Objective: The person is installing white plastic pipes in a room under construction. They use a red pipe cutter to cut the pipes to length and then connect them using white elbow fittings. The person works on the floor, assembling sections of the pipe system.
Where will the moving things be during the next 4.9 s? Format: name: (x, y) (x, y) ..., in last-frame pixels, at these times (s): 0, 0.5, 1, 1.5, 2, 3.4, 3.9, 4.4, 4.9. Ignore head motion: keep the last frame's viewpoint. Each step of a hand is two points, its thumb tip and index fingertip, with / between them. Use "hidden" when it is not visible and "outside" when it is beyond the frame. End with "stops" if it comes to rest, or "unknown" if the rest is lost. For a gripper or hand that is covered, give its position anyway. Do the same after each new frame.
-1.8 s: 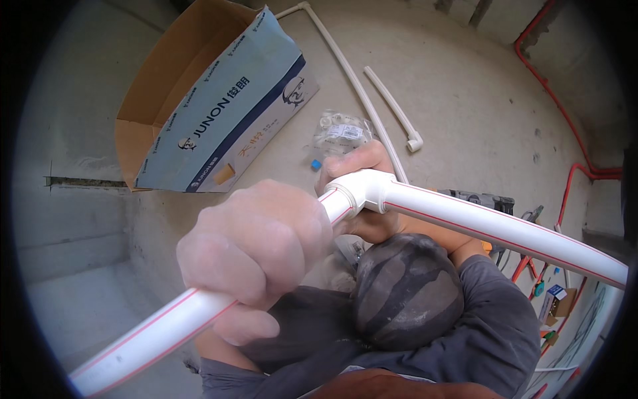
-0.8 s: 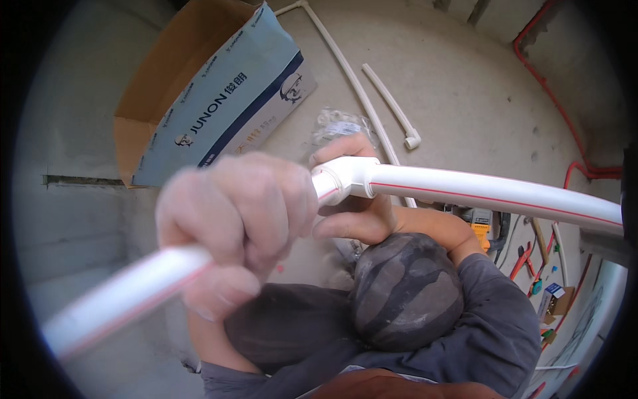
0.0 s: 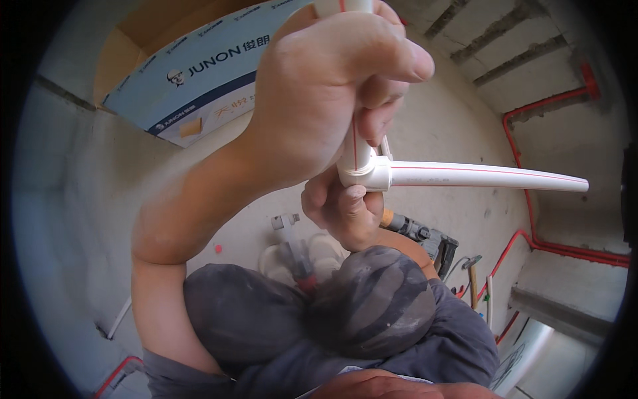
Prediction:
long white pipes joined by an elbow: (364, 172) (362, 170) (366, 170) (378, 173) (376, 178) (361, 170) (332, 166) (328, 174) (341, 175)
left hand: (389, 38)/(349, 60) (407, 66)/(365, 70) (404, 100)/(355, 84) (377, 186)/(331, 109) (341, 217)/(304, 135) (345, 124)/(305, 95) (435, 80)/(375, 79) (373, 105)/(345, 113) (333, 180)/(299, 165)
right hand: (356, 188)/(341, 136) (368, 193)/(338, 136) (359, 190)/(332, 144) (325, 200)/(341, 154) (317, 199)/(344, 152) (321, 202)/(327, 138) (356, 178)/(317, 164) (329, 196)/(304, 155) (335, 195)/(323, 130)

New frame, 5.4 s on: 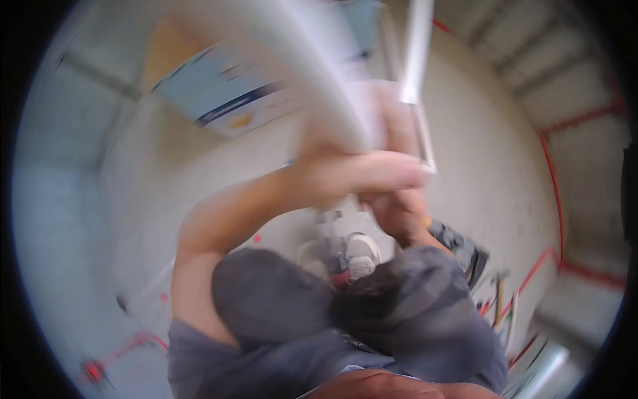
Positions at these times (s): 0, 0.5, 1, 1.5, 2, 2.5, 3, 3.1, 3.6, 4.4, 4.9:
long white pipes joined by an elbow: (359, 135) (113, 282) (290, 113) (432, 120) (527, 101) (476, 79) (423, 77) (418, 75) (398, 90) (383, 105) (383, 105)
short white pipe with elbow: (425, 140) (425, 140) (425, 140) (425, 140) (425, 140) (425, 140) (425, 140) (425, 140) (425, 140) (431, 127) (436, 124)
long straight white pipe: (150, 284) (150, 284) (150, 284) (150, 284) (150, 284) (150, 284) (150, 284) (150, 284) (150, 284) (172, 237) (184, 231)
left hand: (409, 168)/(385, 176) (309, 99)/(309, 97) (351, 123)/(358, 103) (276, 121)/(298, 108) (291, 183)/(293, 159) (373, 213)/(371, 187) (322, 207)/(319, 201) (319, 207)/(315, 202) (278, 196)/(271, 188) (255, 201)/(255, 191) (268, 198)/(261, 191)
right hand: (396, 178)/(379, 140) (465, 147)/(473, 109) (471, 156)/(452, 123) (476, 124)/(460, 117) (520, 96)/(514, 100) (426, 86)/(433, 99) (404, 88)/(414, 95) (403, 89)/(411, 96) (412, 100)/(415, 104) (456, 150)/(465, 152) (455, 140)/(446, 138)

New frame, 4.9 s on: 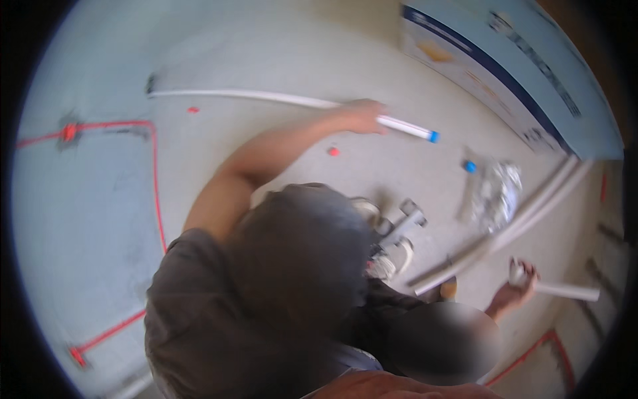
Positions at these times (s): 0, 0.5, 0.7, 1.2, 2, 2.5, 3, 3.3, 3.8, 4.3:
short white pipe with elbow: (558, 289) (543, 283) (540, 279) (534, 278) (517, 201) (457, 122) (541, 179) (509, 110) (465, 199) (461, 181)
long straight white pipe: (299, 100) (305, 104) (304, 93) (301, 101) (324, 114) (327, 128) (328, 116) (326, 96) (327, 104) (318, 110)
blue pipe end cap: (434, 137) (431, 146) (441, 131) (436, 141) (425, 152) (427, 175) (491, 203) (510, 186) (458, 234) (453, 234)
left hand: (384, 133)/(382, 118) (373, 130)/(378, 123) (383, 120)/(384, 109) (391, 139)/(378, 126) (384, 149)/(373, 137) (383, 170)/(375, 159) (388, 150)/(382, 139) (401, 143)/(398, 135) (385, 137)/(382, 127) (383, 144)/(376, 131)
right hand: (534, 278)/(532, 267) (503, 271)/(509, 262) (500, 267)/(506, 260) (493, 266)/(500, 258) (468, 213)/(465, 212) (416, 180)/(416, 172) (482, 202)/(483, 194) (503, 194)/(501, 188) (454, 236)/(460, 234) (460, 217)/(473, 204)

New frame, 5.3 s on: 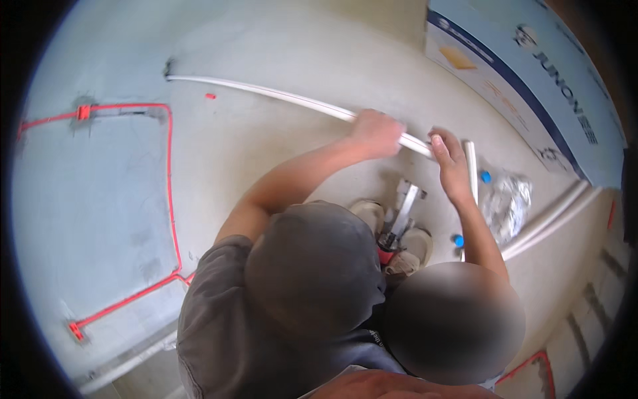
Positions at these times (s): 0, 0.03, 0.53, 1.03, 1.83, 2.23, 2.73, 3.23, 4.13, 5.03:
long straight white pipe: (314, 104) (314, 104) (319, 108) (322, 107) (306, 87) (307, 88) (307, 80) (307, 85) (317, 101) (314, 98)
left hand: (393, 141)/(391, 138) (391, 141)/(389, 138) (374, 136)/(374, 132) (374, 134)/(372, 129) (366, 109)/(377, 99) (369, 111)/(379, 99) (370, 100)/(378, 91) (375, 113)/(379, 98) (370, 126)/(362, 118) (390, 132)/(382, 119)
right hand: (440, 138)/(432, 136) (436, 137)/(427, 139) (412, 155)/(418, 154) (470, 228)/(472, 227) (459, 246)/(462, 241) (456, 241)/(460, 237) (454, 239)/(457, 235) (453, 239)/(457, 235) (458, 194)/(463, 184) (412, 143)/(427, 136)

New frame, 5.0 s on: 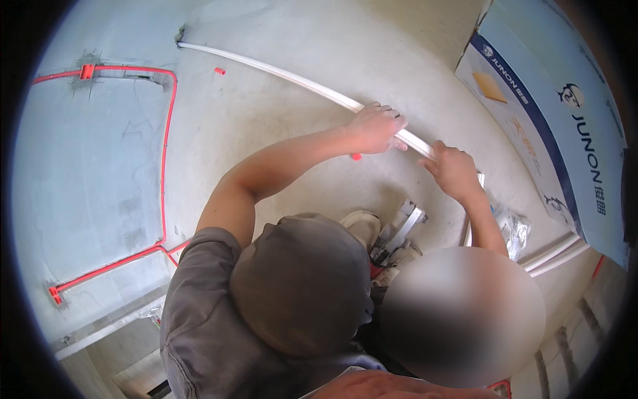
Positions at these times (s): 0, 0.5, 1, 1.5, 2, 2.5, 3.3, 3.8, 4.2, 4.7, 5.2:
long straight white pipe: (329, 94) (324, 85) (336, 97) (338, 97) (326, 85) (328, 109) (328, 114) (320, 95) (307, 81) (322, 84) (317, 82)
left hand: (402, 145)/(397, 130) (399, 134)/(395, 128) (402, 149)/(396, 132) (398, 145)/(396, 129) (393, 124)/(386, 111) (375, 142)/(374, 137) (378, 154)/(376, 147) (380, 137)/(375, 127) (370, 115)/(366, 106) (374, 139)/(379, 124) (342, 240)/(344, 236)
right hand: (423, 163)/(439, 158) (430, 159)/(439, 148) (458, 176)/(463, 176) (470, 237)/(474, 234) (440, 314)/(440, 312) (429, 278)/(433, 276) (370, 275)/(381, 283) (373, 278)/(380, 286) (372, 278)/(380, 284) (376, 281)/(384, 280) (508, 137)/(501, 134)

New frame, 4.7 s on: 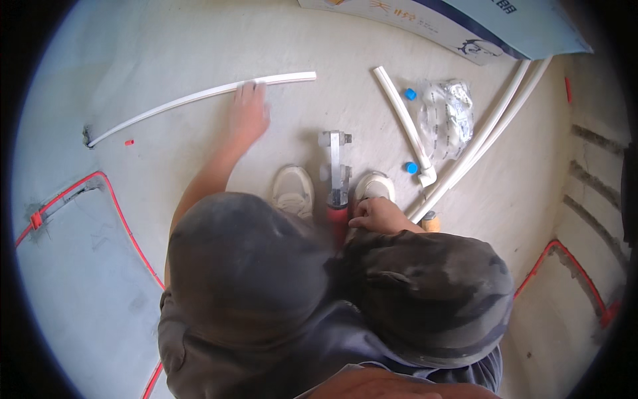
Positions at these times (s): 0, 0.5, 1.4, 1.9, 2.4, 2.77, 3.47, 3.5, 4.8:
red-handled pipe welding tool: (337, 185) (337, 185) (343, 184) (351, 155) (358, 119) (348, 118) (340, 115) stops
blue JUNON cardboard box: (469, 25) (469, 25) outside (483, 7) stops
left hand: (267, 107)/(263, 92) (299, 208)/(300, 204) (337, 238)/(351, 229) (344, 203)/(352, 193) (348, 165)/(353, 158) (342, 168)/(345, 162) (311, 80)/(313, 74) (308, 79)/(310, 73) (266, 98)/(265, 95)
right hand: (353, 223)/(361, 218) (375, 19)/(374, 24) outside (462, 98)/(465, 93) (421, 154)/(421, 156) (353, 148)/(364, 143) (343, 147)/(356, 141) (343, 146)/(357, 142) (335, 140)/(353, 141)

